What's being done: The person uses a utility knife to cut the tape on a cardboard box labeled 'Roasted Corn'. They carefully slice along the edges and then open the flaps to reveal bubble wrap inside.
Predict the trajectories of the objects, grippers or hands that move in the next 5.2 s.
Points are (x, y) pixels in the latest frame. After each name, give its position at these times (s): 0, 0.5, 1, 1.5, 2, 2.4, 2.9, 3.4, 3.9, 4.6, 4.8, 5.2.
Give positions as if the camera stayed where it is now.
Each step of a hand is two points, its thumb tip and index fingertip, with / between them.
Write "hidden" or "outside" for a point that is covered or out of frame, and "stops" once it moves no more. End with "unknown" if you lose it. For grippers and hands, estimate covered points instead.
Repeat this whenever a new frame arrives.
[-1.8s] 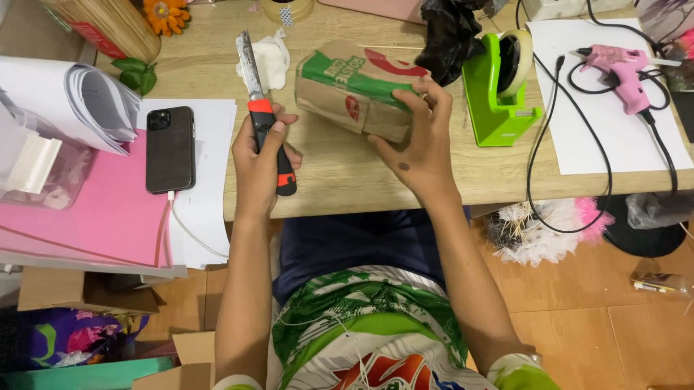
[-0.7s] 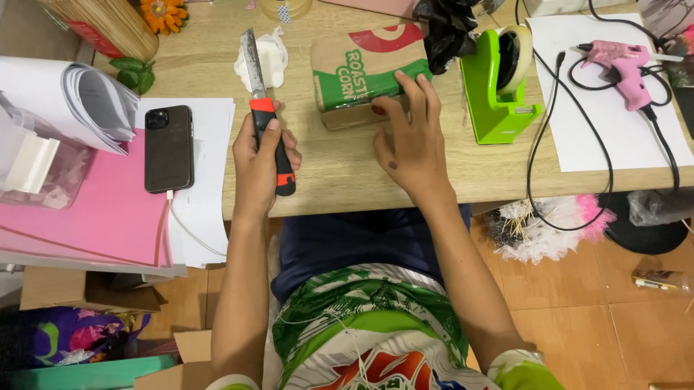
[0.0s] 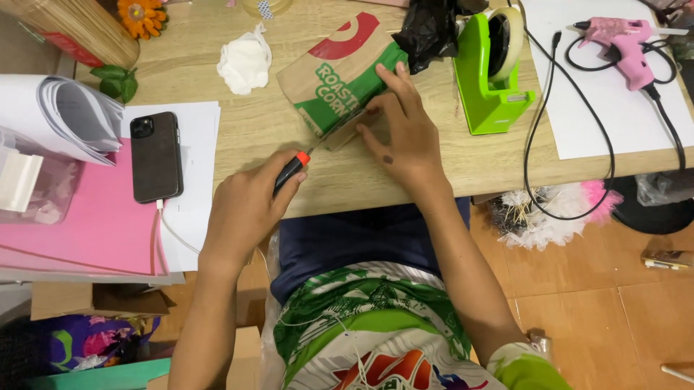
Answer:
utility knife with orange and black handle: (300, 159) (311, 148) (310, 151) (325, 135) (327, 134) (315, 143) (284, 177) (278, 176) (277, 179) (304, 165) (304, 169) (313, 171)
left hand: (300, 175)/(300, 156) (307, 164)/(308, 141) (306, 170)/(303, 141) (307, 150)/(305, 144) (311, 150)/(309, 144) (300, 158)/(300, 142) (277, 198)/(271, 171) (275, 190)/(269, 178) (273, 194)/(273, 176) (301, 176)/(299, 169) (302, 181)/(300, 171) (308, 187)/(308, 168)
right hand: (362, 123)/(371, 114) (362, 124)/(370, 117) (362, 125)/(370, 118) (363, 126)/(370, 114) (364, 126)/(374, 115) (364, 130)/(372, 115) (367, 129)/(372, 114) (366, 129)/(371, 114) (365, 130)/(372, 112) (367, 128)/(371, 113) (372, 126)/(371, 112) (361, 136)/(357, 127)

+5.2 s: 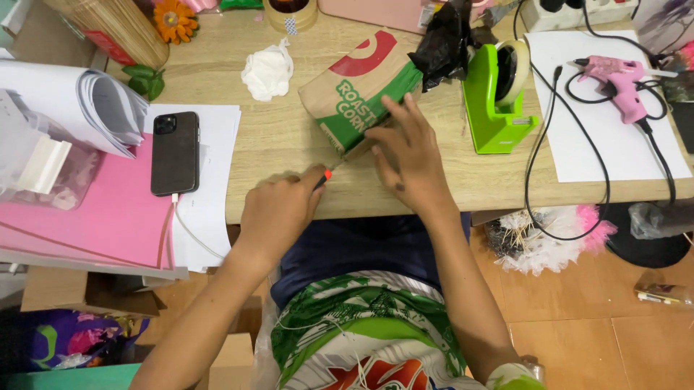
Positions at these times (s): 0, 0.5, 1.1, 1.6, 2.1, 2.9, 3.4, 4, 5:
utility knife with orange and black handle: (326, 175) (324, 184) (342, 179) (352, 176) (351, 175) (354, 164) (304, 180) (326, 156) (330, 151)
Roasted Corn cardboard box: (360, 92) (358, 95) (362, 95) (361, 97) (367, 95) (369, 93) (354, 106) stops
left hand: (320, 190)/(321, 173) (324, 201)/(324, 183) (345, 197)/(341, 177) (357, 191)/(348, 173) (355, 191)/(336, 190) (351, 183)/(334, 180) (306, 201)/(291, 193) (317, 176)/(314, 161) (316, 173)/(312, 157)
right hand: (375, 146)/(372, 137) (367, 154)/(364, 146) (379, 156)/(381, 148) (386, 167)/(378, 150) (396, 167)/(380, 149) (393, 166)/(379, 146) (409, 105)/(425, 84) (385, 142)/(391, 116) (378, 145)/(397, 131)

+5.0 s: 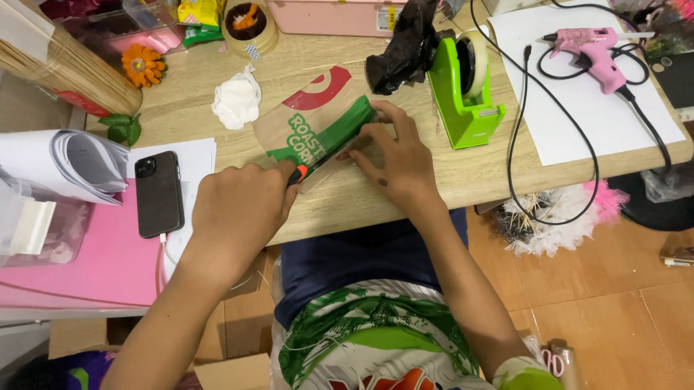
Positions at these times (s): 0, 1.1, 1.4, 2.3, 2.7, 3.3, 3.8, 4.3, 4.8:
utility knife with orange and black handle: (300, 171) (278, 189) (285, 194) (290, 184) (305, 173) (311, 167) (312, 161) (307, 153) (266, 177)
left hand: (289, 196)/(284, 179) (263, 211)/(259, 196) (273, 216)/(268, 200) (271, 202)/(275, 189) (283, 190)/(283, 177) (293, 179)/(281, 183) (282, 171)/(275, 180) (276, 153)/(270, 163) (254, 188)/(248, 177)
right hand: (351, 155)/(366, 140) (361, 152)/(366, 142) (360, 151)/(368, 145) (360, 158)/(364, 159) (358, 159)/(367, 156) (379, 156)/(368, 154) (377, 156)/(365, 153) (374, 159)/(366, 153) (352, 153)/(353, 148)

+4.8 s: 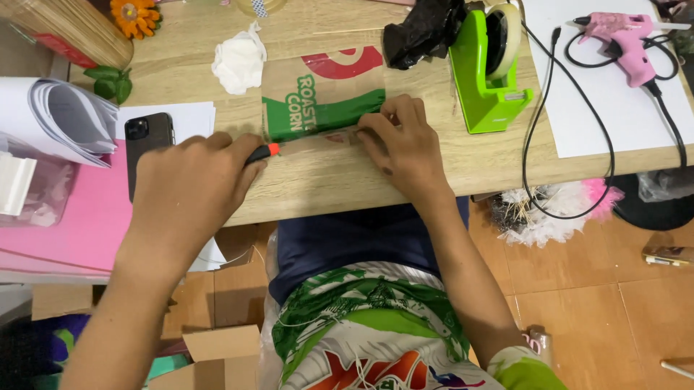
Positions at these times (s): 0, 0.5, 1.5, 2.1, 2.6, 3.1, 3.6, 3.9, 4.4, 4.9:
utility knife with orange and black handle: (271, 149) (306, 172) (326, 181) (323, 176) (329, 158) (329, 175) (326, 177) (331, 174) (325, 176) (287, 149)
Roasted Corn cardboard box: (324, 100) (322, 77) (320, 80) (317, 78) (315, 79) (316, 78) (317, 79) (314, 79) (316, 82) (333, 73)
left hand: (257, 161)/(251, 148) (316, 187)/(303, 174) (332, 196)/(320, 181) (330, 191)/(319, 180) (331, 191)/(329, 157) (335, 192)/(323, 172) (333, 190)/(323, 177) (334, 191)/(325, 180) (331, 188)/(324, 183) (307, 156)/(305, 164)
right hand: (363, 131)/(365, 125) (349, 123)/(352, 123) (350, 119)/(349, 121) (354, 126)/(356, 129) (353, 126)/(353, 132) (357, 126)/(357, 130) (358, 128)/(358, 134) (357, 128)/(357, 131) (354, 128)/(358, 131) (375, 119)/(363, 106)

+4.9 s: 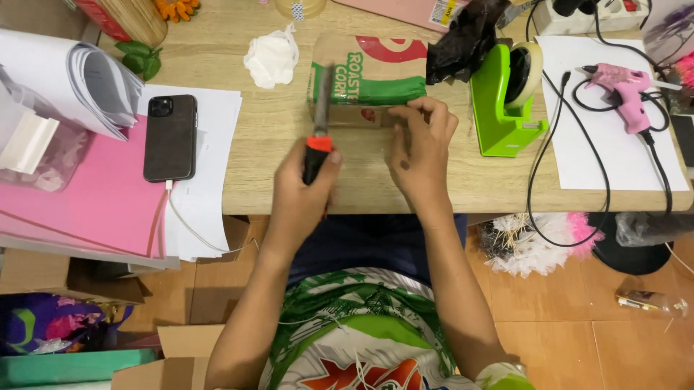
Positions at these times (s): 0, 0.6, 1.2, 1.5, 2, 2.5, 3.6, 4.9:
utility knife with orange and black handle: (319, 145) (284, 97) (294, 103) (292, 102) (290, 103) (289, 103) (287, 104) (340, 162)
Roasted Corn cardboard box: (369, 80) (369, 85) (364, 98) (362, 97) (359, 96) (358, 96) (360, 102) (363, 105)
left hand: (337, 154)/(333, 162) (307, 104)/(302, 109) (323, 112)/(309, 108) (319, 112)/(307, 109) (316, 111)/(305, 108) (311, 108)/(304, 106) (295, 111)/(297, 107) (329, 171)/(315, 167)
right hand: (401, 129)/(392, 115) (389, 133)/(389, 112) (396, 139)/(397, 126) (396, 136)/(395, 127) (391, 138)/(388, 131) (379, 143)/(381, 132) (393, 152)/(391, 150) (389, 153)/(390, 149)

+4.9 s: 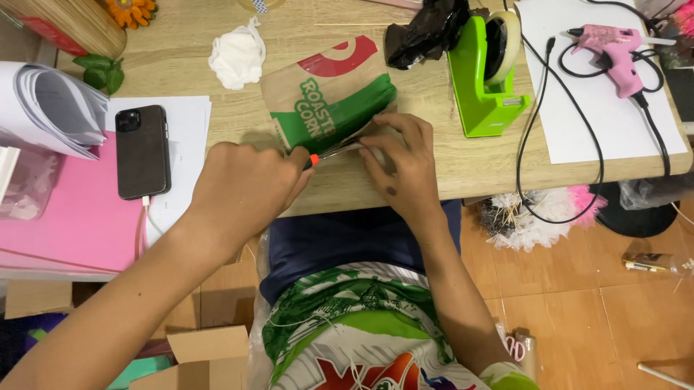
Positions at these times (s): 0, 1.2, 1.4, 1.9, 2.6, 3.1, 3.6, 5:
utility knife with orange and black handle: (312, 160) (340, 145) (333, 152) (331, 152) (297, 165) (279, 169) (246, 144) (307, 192)
Roasted Corn cardboard box: (330, 97) (324, 94) (321, 97) (314, 97) (327, 93) stops
left hand: (301, 171)/(287, 168) (302, 148)/(315, 175) (290, 157)/(306, 186) (288, 159)/(305, 188) (262, 181)/(274, 187) (282, 183)/(270, 181) (243, 149)/(262, 152) (291, 199)/(322, 193)
right hand: (364, 145)/(362, 142) (364, 148)/(365, 149) (364, 148)/(364, 151) (363, 149)/(365, 152) (360, 156)/(365, 158) (354, 154)/(360, 152) stops

